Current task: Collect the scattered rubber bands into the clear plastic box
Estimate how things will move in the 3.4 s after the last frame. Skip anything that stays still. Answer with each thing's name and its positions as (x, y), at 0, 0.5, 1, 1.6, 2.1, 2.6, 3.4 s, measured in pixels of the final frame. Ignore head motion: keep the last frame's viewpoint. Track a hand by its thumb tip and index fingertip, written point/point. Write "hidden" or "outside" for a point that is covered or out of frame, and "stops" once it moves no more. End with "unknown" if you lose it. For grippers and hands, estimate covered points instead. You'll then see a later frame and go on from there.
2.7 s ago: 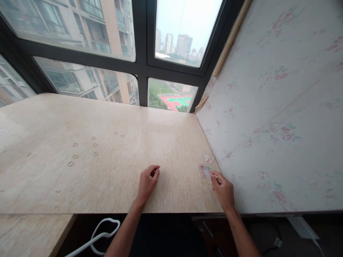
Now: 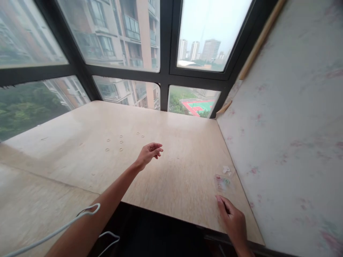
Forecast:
yellow rubber band: (161, 148) (225, 180) hidden hidden hidden hidden hidden
yellow rubber band: (121, 136) (121, 136) (121, 136) (121, 136) (121, 136) (132, 138) (155, 142)
left hand: (162, 149)/(162, 147) (222, 179)/(223, 181) (211, 175)/(213, 177) (171, 160)/(174, 160) unknown
right hand: (219, 200)/(216, 197) (221, 198)/(215, 196) (221, 199)/(214, 196) (179, 173)/(175, 174) (122, 140)/(119, 136) (125, 136)/(125, 139) (155, 141)/(156, 142)

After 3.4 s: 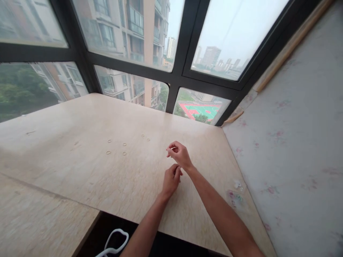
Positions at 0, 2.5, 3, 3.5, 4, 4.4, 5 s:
yellow rubber band: (110, 141) (110, 141) (126, 140) (146, 138) (218, 179) (241, 198) hidden
left hand: (179, 167)/(182, 171) (106, 143)/(106, 141) (110, 145)/(110, 145) (147, 139)/(144, 144) (217, 179)/(215, 178) (239, 197)/(243, 199) (225, 189)/(228, 189)

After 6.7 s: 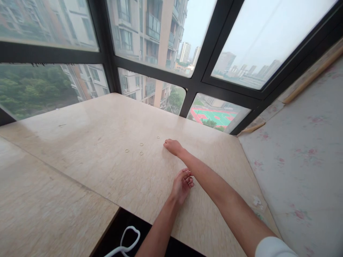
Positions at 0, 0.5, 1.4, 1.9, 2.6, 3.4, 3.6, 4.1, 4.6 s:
yellow rubber band: (164, 145) (180, 150) (263, 216) hidden hidden hidden hidden hidden hidden
yellow rubber band: (127, 151) (127, 151) (127, 151) (127, 151) (127, 151) (127, 151) (130, 150) (157, 155) (252, 206)
left hand: (189, 171)/(188, 171) (188, 170)/(189, 168) (188, 172)/(190, 169) (188, 172)/(190, 169) (191, 173)/(191, 170) (128, 151)/(129, 151) (129, 153)/(130, 156) (157, 153)/(157, 155) (253, 201)/(250, 203)
right hand: (168, 146)/(166, 149) (182, 151)/(179, 150) (272, 216)/(263, 221) (281, 228)/(273, 222) (269, 244)/(258, 239) unknown

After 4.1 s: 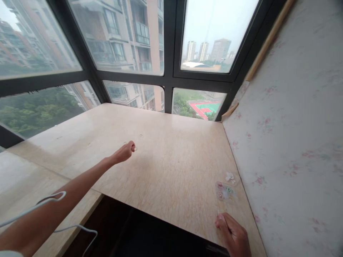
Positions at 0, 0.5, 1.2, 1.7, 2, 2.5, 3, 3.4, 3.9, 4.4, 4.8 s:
yellow rubber band: (135, 149) (213, 180) hidden hidden hidden hidden hidden hidden hidden hidden hidden
yellow rubber band: (141, 134) (141, 134) (141, 134) (141, 134) (141, 134) (141, 134) (141, 134) (141, 134) (143, 138) (144, 142) (156, 143)
left hand: (133, 148)/(134, 149) (211, 175)/(211, 177) (211, 177)/(209, 180) (211, 180)/(211, 180) (232, 194)/(234, 195) (231, 191)/(233, 193) (187, 169)/(176, 173) (162, 166)/(156, 176) (161, 167)/(155, 175) (161, 167)/(156, 175) (160, 165)/(154, 173)
right hand: (219, 217)/(218, 230) (220, 214)/(222, 230) (220, 214)/(221, 229) (220, 213)/(221, 228) (221, 213)/(219, 227) (221, 214)/(220, 228) (220, 213)/(219, 228) (174, 171)/(171, 180) (141, 140)/(137, 134) (145, 141)/(146, 144) (158, 145)/(155, 146)

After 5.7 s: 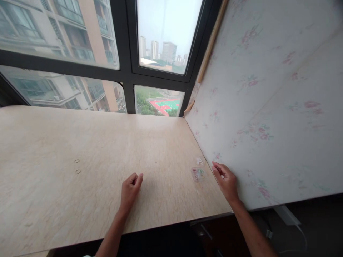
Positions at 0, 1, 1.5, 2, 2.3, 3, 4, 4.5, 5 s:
yellow rubber band: (78, 171) (78, 171) (78, 174) (87, 178) (127, 164) (203, 169) hidden hidden hidden
left hand: (141, 175)/(134, 186) (131, 169)/(127, 175) (76, 175)/(77, 178) (83, 176)/(81, 180) (127, 166)/(127, 167) (203, 169)/(204, 171) (173, 169)/(175, 168) (152, 174)/(155, 174) (118, 181)/(123, 178)
right hand: (213, 168)/(211, 164) (216, 186)/(216, 197) unknown

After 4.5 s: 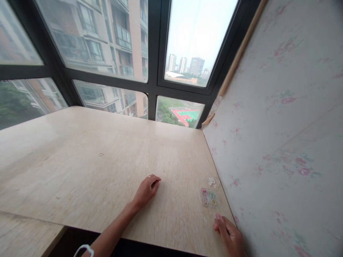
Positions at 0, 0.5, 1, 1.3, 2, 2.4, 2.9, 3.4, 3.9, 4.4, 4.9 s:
yellow rubber band: (101, 154) (101, 154) (101, 154) (101, 159) (130, 164) (173, 185) (221, 204) hidden hidden hidden hidden
left hand: (158, 182)/(161, 183) (127, 181)/(132, 179) (125, 181)/(129, 179) (126, 180)/(129, 179) (127, 179)/(130, 176) (128, 178)/(131, 176) stops
right hand: (218, 218)/(217, 232) (145, 177)/(145, 191) (104, 156)/(96, 152) (104, 160)/(103, 163) (131, 163)/(128, 165) (174, 186)/(172, 183) (226, 203)/(224, 201) (220, 190)/(218, 184) (206, 182)/(206, 175) (209, 189)/(205, 172) (210, 200)/(198, 185)

